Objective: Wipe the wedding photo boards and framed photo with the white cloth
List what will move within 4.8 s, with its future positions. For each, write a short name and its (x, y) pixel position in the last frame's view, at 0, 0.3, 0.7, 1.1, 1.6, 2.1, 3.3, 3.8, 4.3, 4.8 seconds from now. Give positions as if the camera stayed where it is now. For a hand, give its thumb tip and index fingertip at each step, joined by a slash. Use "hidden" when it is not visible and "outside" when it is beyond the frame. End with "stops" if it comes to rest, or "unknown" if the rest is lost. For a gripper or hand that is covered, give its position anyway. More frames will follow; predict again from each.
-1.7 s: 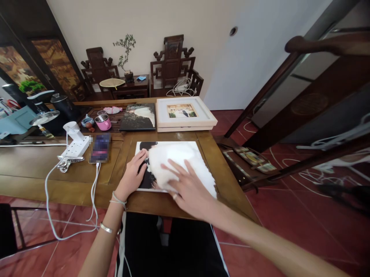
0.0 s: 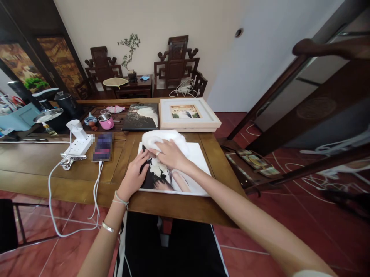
white fluffy cloth: (166, 144) (172, 145) (200, 152) (200, 181) (197, 148) (203, 180) (196, 150) (205, 189) (193, 149) (190, 190)
right hand: (151, 149)/(150, 148) (162, 153)/(160, 152) (190, 160)/(191, 164) (197, 203)/(194, 211) (186, 156)/(184, 156) (201, 204)/(198, 211) (186, 160)/(184, 161) (199, 212)/(195, 219) (180, 155)/(179, 154) (185, 217)/(178, 219)

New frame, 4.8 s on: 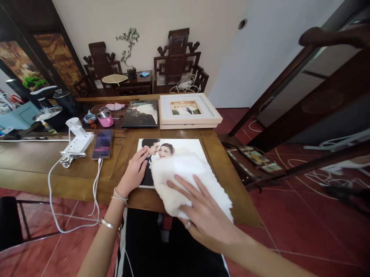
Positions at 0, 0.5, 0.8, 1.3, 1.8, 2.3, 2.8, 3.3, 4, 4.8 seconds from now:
white fluffy cloth: (190, 187) (181, 146) (182, 181) (186, 145) (196, 182) (179, 161) (198, 174) (158, 141) (205, 163) (197, 147)
left hand: (147, 161)/(152, 151) (146, 160)/(152, 150) (145, 161)/(151, 150) (145, 161)/(151, 150) (145, 160)/(151, 149) (143, 158)/(147, 144) (150, 161)/(155, 151) stops
right hand: (184, 213)/(177, 215) (168, 157)/(163, 154) (172, 208)/(166, 209) (174, 153)/(171, 151) (192, 207)/(184, 210) (169, 182)/(161, 179) (199, 198)/(193, 204) (145, 147)/(143, 148) (198, 182)/(197, 188) (187, 154)/(185, 155)

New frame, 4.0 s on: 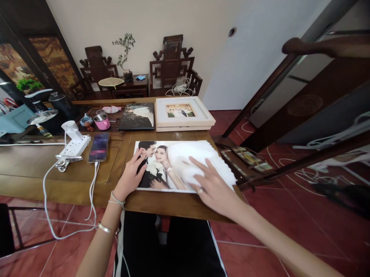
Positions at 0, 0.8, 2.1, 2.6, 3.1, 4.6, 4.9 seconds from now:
white fluffy cloth: (201, 165) (193, 149) (194, 193) (179, 145) (184, 188) (170, 158) (174, 186)
left hand: (147, 165)/(149, 152) (147, 164)/(150, 153) (146, 164)/(150, 152) (146, 164)/(150, 153) (146, 164)/(150, 152) (140, 159)/(144, 148) (141, 161)/(145, 149)
right hand: (194, 183)/(193, 189) (183, 156)/(182, 157) (193, 222)/(188, 231) (170, 153)/(165, 150) (174, 216)/(168, 215) (161, 175)/(154, 172) (173, 214)/(167, 216)

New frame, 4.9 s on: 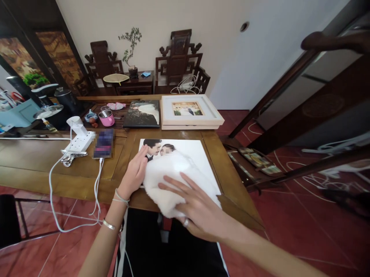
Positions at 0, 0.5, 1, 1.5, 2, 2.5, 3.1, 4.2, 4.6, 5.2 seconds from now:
white fluffy cloth: (179, 185) (178, 146) (187, 142) (206, 185) (199, 150) (202, 170) (203, 171) (199, 175) (199, 155) (212, 183)
left hand: (146, 159)/(151, 146) (151, 162)/(156, 152) stops
right hand: (178, 213)/(172, 215) (165, 150)/(163, 152) (177, 148)/(173, 148) (200, 209)/(201, 218) (188, 159)/(185, 158) (197, 190)/(193, 194) (194, 191)/(190, 194) (188, 195)/(182, 197) (189, 168)/(184, 167) (204, 204)/(202, 213)

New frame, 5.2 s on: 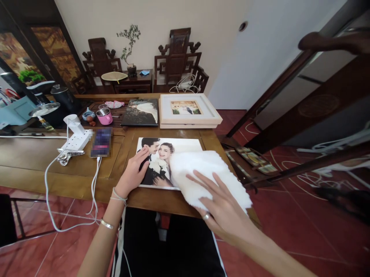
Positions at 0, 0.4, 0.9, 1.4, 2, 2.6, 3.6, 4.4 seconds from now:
white fluffy cloth: (209, 182) (198, 151) (206, 176) (186, 146) (186, 180) (172, 172) (178, 143) (199, 160)
right hand: (201, 203)/(199, 212) (186, 161)/(184, 161) (194, 196)/(192, 201) (173, 155)/(170, 154) (182, 203)/(174, 205) (168, 200)/(154, 201) (167, 150)/(163, 149) (189, 174)/(188, 177)

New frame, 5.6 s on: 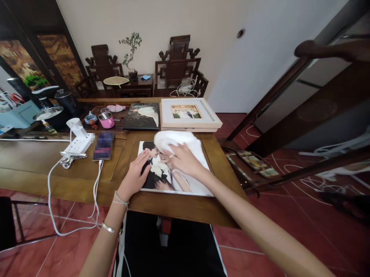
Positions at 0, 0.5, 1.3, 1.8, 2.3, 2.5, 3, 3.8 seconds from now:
white fluffy cloth: (179, 148) (204, 159) (215, 159) (257, 181) (251, 161) (222, 170) (208, 168) (207, 169)
white wedding photo board with stand: (175, 167) (175, 167) (180, 155) (196, 161) (177, 167) (178, 169) (172, 165) (172, 166)
left hand: (151, 166)/(154, 153) (151, 165)/(154, 153) (128, 159)/(138, 145) (149, 164)/(154, 162) (141, 156)/(143, 161) (143, 156)/(144, 162) (152, 162)/(145, 157) (149, 166)/(145, 155)
right hand: (167, 152)/(162, 152) (193, 169)/(188, 171) (188, 174)/(186, 165) (256, 159)/(255, 148) (237, 186)/(259, 208) (222, 186)/(221, 202) (210, 186)/(198, 192) (208, 187)/(195, 190)

